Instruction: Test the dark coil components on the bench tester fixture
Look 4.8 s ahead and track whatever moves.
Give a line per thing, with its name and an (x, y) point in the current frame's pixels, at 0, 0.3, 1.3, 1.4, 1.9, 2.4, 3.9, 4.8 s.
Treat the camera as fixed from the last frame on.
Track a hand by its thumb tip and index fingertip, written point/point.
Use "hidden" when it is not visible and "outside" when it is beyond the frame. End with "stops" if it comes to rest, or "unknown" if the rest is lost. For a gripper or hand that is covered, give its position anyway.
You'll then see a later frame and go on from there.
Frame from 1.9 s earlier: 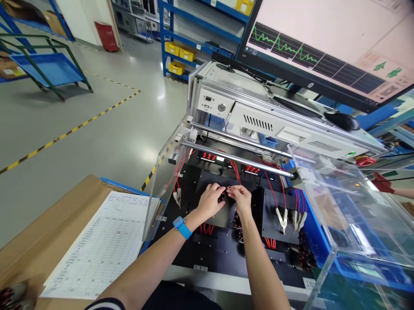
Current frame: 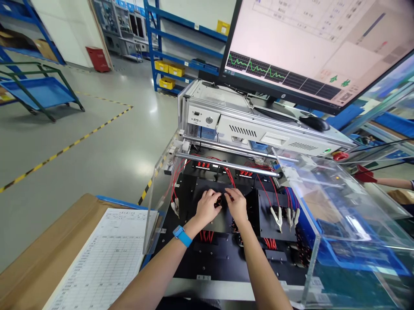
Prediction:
white test clip on red wires: hidden hidden hidden hidden hidden hidden (238, 204) (233, 216)
left hand: (220, 207)/(222, 195) (219, 207)/(222, 195) (218, 206)/(216, 183) (218, 206)/(215, 183) (219, 206)/(216, 184) (219, 206)/(213, 184) (209, 207)/(218, 205) (216, 216)/(218, 218)
right hand: (228, 193)/(224, 189) (226, 193)/(222, 190) (219, 195)/(218, 200) (218, 195)/(218, 200) (219, 197)/(218, 195) (220, 197)/(219, 196) (236, 207)/(236, 195) (227, 206)/(236, 199)

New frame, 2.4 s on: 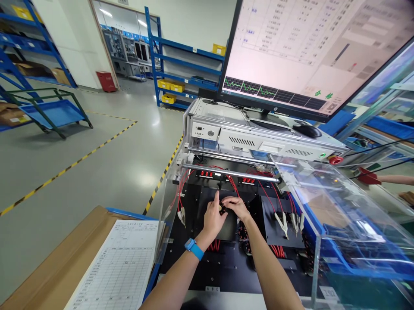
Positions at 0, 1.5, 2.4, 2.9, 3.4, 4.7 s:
white test clip on red wires: hidden (244, 210) (239, 222) (238, 222) (234, 217) (234, 217)
left hand: (224, 213)/(218, 192) (215, 214)/(223, 212) (222, 223)/(224, 225) (227, 224)/(232, 220) (225, 225)/(230, 228) (224, 223)/(228, 224)
right hand: (225, 204)/(223, 203) (241, 214)/(240, 203) (232, 214)/(240, 206) (234, 215)/(240, 213) (234, 199)/(234, 205) (242, 201)/(236, 207)

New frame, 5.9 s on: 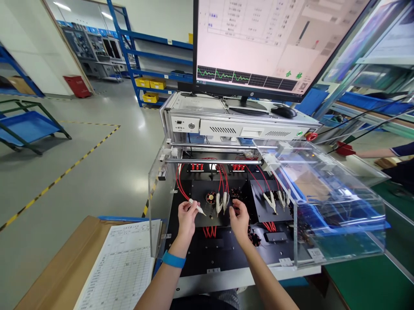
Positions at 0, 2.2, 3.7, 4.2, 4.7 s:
dark ring coil: hidden hidden (253, 235) (280, 216) (277, 193)
white test clip on red wires: (270, 201) (278, 195) (264, 213) stops
left hand: (196, 201)/(189, 203) (275, 185)/(251, 177) (258, 249)/(258, 239) (288, 220)/(283, 223) (283, 197)/(279, 194)
right hand: (232, 207)/(232, 201) (285, 190)/(284, 186) unknown

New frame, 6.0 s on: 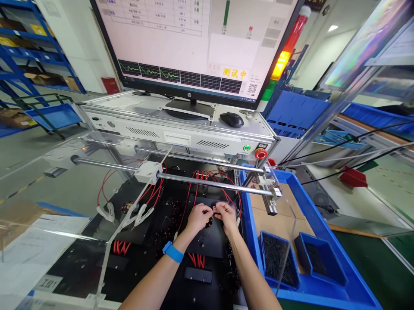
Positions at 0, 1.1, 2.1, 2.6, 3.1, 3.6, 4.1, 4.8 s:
left hand: (211, 212)/(214, 214) (211, 210)/(213, 212) (213, 218)/(202, 197) (210, 223)/(202, 201) (209, 226)/(203, 203) (206, 217)/(206, 213) (207, 217)/(207, 213) (198, 221)/(203, 217)
right hand: (217, 205)/(216, 205) (218, 208)/(214, 205) (206, 210)/(208, 211) (206, 216)/(208, 215) (209, 218)/(209, 216) (206, 217)/(208, 216) (212, 222)/(208, 215) (233, 207)/(236, 202)

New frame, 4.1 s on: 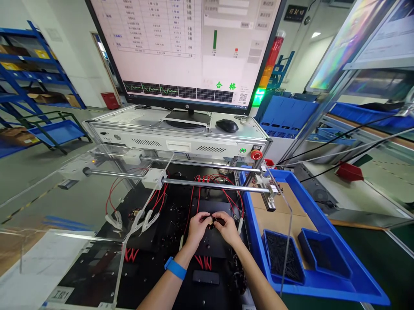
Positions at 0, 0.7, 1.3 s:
white test clip on red wires: (240, 226) (239, 223) (230, 235)
left hand: (211, 218)/(211, 215) (202, 223)/(207, 219) (218, 236)/(222, 237)
right hand: (216, 223)/(212, 217) (236, 208)/(238, 203) (227, 237)/(233, 228)

